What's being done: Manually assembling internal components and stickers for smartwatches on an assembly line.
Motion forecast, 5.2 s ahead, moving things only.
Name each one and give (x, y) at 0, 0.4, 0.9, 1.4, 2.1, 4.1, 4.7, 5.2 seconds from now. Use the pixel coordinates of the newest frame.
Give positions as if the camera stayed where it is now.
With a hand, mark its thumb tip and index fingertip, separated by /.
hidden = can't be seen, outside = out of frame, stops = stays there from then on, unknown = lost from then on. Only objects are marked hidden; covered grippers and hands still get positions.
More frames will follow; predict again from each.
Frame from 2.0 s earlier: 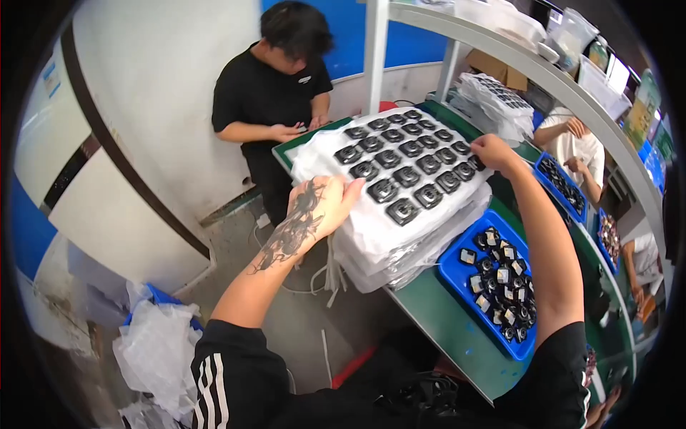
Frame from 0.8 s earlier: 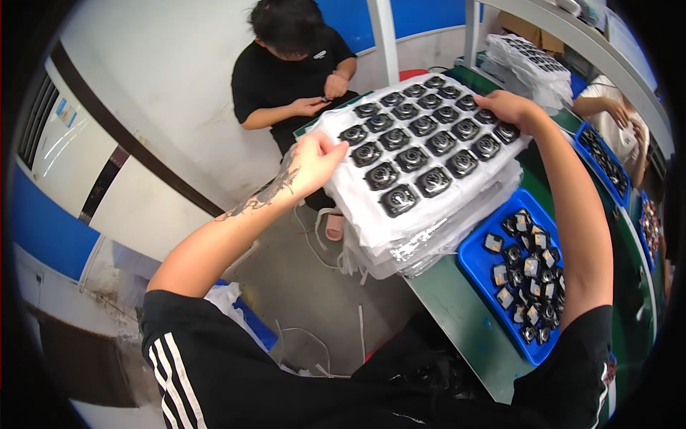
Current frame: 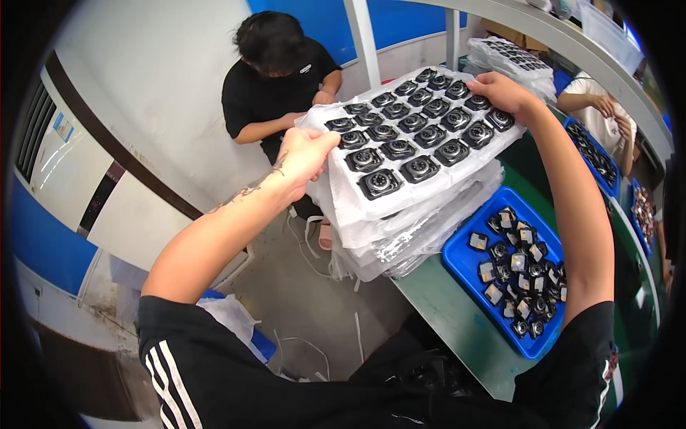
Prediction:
white plastic tray of watch cases: (413, 134) (486, 170) (558, 220) (573, 200) (579, 192) (207, 335) hidden hidden
black smartwatch case: hidden hidden hidden hidden hidden hidden (551, 232) (568, 231)
left hand: (334, 142)/(332, 154) (412, 144)/(394, 159) (514, 189)/(501, 168) (532, 156)/(542, 147) (545, 118)/(547, 121) (227, 297)/(231, 297) (253, 274)/(249, 274) (213, 272)/(213, 267)
right hand: (466, 85)/(466, 98) (548, 137)/(539, 150) (612, 215)/(602, 215) (612, 237)/(608, 228) (619, 235)/(611, 224) (611, 196)/(596, 191) (558, 227)/(557, 219) (568, 233)/(572, 230)

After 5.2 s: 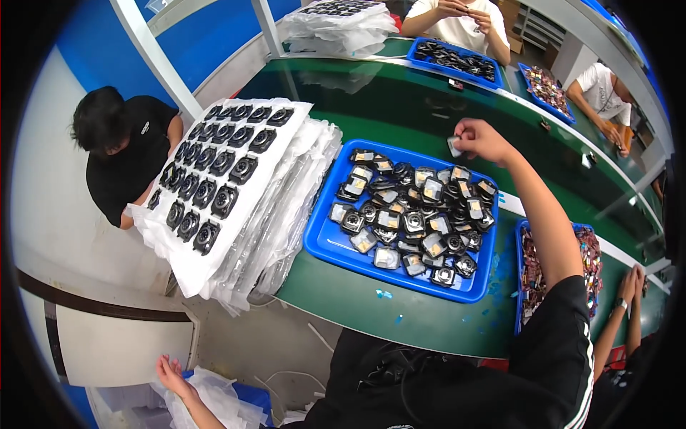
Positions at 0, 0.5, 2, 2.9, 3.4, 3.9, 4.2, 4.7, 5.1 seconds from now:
white plastic tray of watch cases: (214, 172) (214, 172) (225, 165) (223, 168) (219, 162) (285, 141) (390, 132) (431, 111) (424, 101)
left hand: (161, 360)/(161, 356) (177, 334)/(177, 326) (167, 208)/(172, 216) (145, 193)/(157, 212) (140, 180)/(138, 192) (186, 143)/(188, 156) (310, 102)/(313, 106) (351, 69)/(345, 83) (338, 59)/(337, 76)
right hand: (455, 149)/(459, 143) (462, 145)/(458, 143) (249, 91)/(269, 93) (246, 87)/(266, 86) (251, 80)/(273, 81) (343, 59)/(363, 64) (461, 88)/(470, 101) (504, 118)/(507, 130) unknown

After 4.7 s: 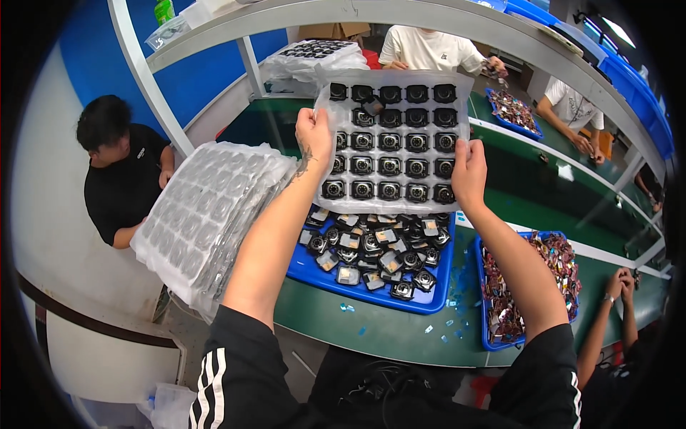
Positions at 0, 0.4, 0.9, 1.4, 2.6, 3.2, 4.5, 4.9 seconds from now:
white plastic tray of watch cases: (390, 142) (385, 134) (388, 127) (387, 123) (379, 148) (370, 184) (408, 193) (422, 214)
left hand: (322, 109)/(318, 121) (311, 100)/(311, 115) (320, 87)/(312, 116) (307, 85)/(313, 110) (258, 111)/(278, 100) (233, 194)/(254, 167) (338, 215)/(336, 186) (346, 219)/(346, 194)

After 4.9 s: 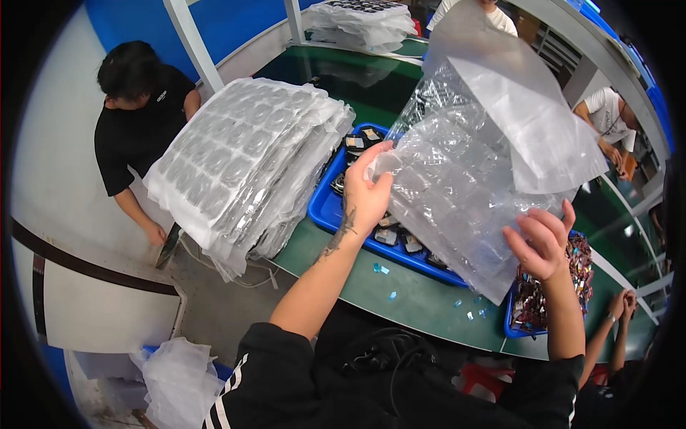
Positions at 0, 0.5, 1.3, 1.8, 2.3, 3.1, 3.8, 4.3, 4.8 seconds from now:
white plastic tray of watch cases: (472, 182) (526, 202) (505, 343) (225, 353) (200, 339) (189, 367) (168, 399) (166, 387) (166, 387)
white foam cover sheet: (230, 150) (230, 150) (230, 150) (230, 150) (230, 150) (230, 150) (230, 150) (230, 150) (284, 227)
black smartwatch case: hidden hidden (506, 164) (509, 168) (527, 161) hidden hidden hidden hidden
left hand: (388, 175)/(391, 149) (362, 183)/(350, 138) (401, 389)/(412, 367) (301, 360)/(306, 348) (266, 338)/(265, 324) (238, 390)/(238, 387) (194, 425)/(198, 420) (178, 401)/(179, 409) (235, 274)/(189, 255)
right hand: (518, 229)/(510, 231) (615, 229)/(630, 207) (612, 339)/(609, 312) (512, 172)/(515, 158) (530, 157)/(520, 156) (539, 186)/(543, 170) (448, 175)/(446, 158) (442, 197)/(438, 174) (307, 144)/(285, 118)

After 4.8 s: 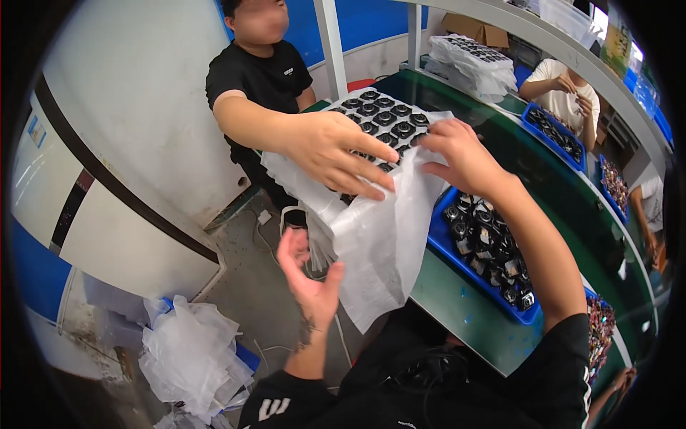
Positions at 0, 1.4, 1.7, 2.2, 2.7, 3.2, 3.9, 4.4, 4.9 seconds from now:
white plastic tray of watch cases: (370, 129) (364, 157) (366, 157) (367, 154) (368, 149) (372, 150) (447, 213) (459, 243) (463, 222)
white foam cover sheet: (386, 236) (445, 235) (445, 235) (434, 236) (426, 240) (408, 254) (431, 330) (435, 340) (446, 297)
left hand: (343, 264)/(294, 233) (301, 181)/(296, 191) (308, 186)/(310, 192) (315, 176)/(321, 180) (320, 162)/(323, 162) (308, 165)/(311, 147) (371, 189)/(382, 167) (416, 191)/(419, 173) (335, 116)/(394, 124)
right hand: (434, 170)/(424, 142) (411, 114)/(417, 119) (411, 109)/(416, 117) (413, 106)/(417, 116) (415, 103)/(416, 107) (425, 98)/(424, 96) (541, 213)/(539, 210) (556, 274)/(547, 272) (557, 281)/(533, 261)

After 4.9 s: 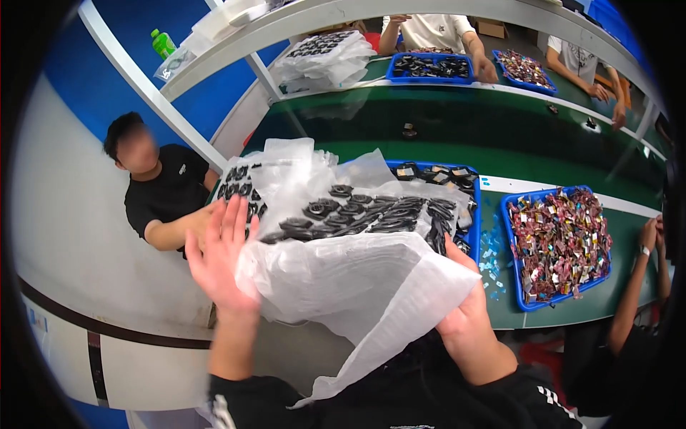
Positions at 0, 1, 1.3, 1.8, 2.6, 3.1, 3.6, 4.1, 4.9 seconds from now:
white plastic tray of watch cases: (354, 220) (379, 215) (375, 208) (339, 219) (237, 280) (123, 369) (258, 423) (247, 401) (247, 401)
white foam cover sheet: (364, 295) (347, 272) (353, 268) (341, 272) (255, 312) (135, 371) (259, 420) (247, 401) (247, 401)
black smartwatch case: hidden hidden hidden hidden (412, 270) (387, 284) (420, 243) (451, 199) hidden
black smartwatch case: hidden hidden hidden hidden hidden hidden hidden (453, 171) (469, 160)
left hand: (184, 231)/(224, 205) (313, 204)/(295, 138) (292, 231)/(284, 159) (181, 188)/(243, 151) (139, 304)/(124, 290) (145, 421)/(142, 407) outside (249, 407)/(241, 414) (488, 376)/(506, 375)
right hand: (452, 234)/(417, 227) (429, 242)/(387, 238) (432, 248)/(404, 255) (430, 253)/(411, 264) (396, 330)/(364, 308) (385, 293)/(377, 276) (412, 275)/(409, 264) (441, 217)/(443, 204) (471, 175)/(464, 161)

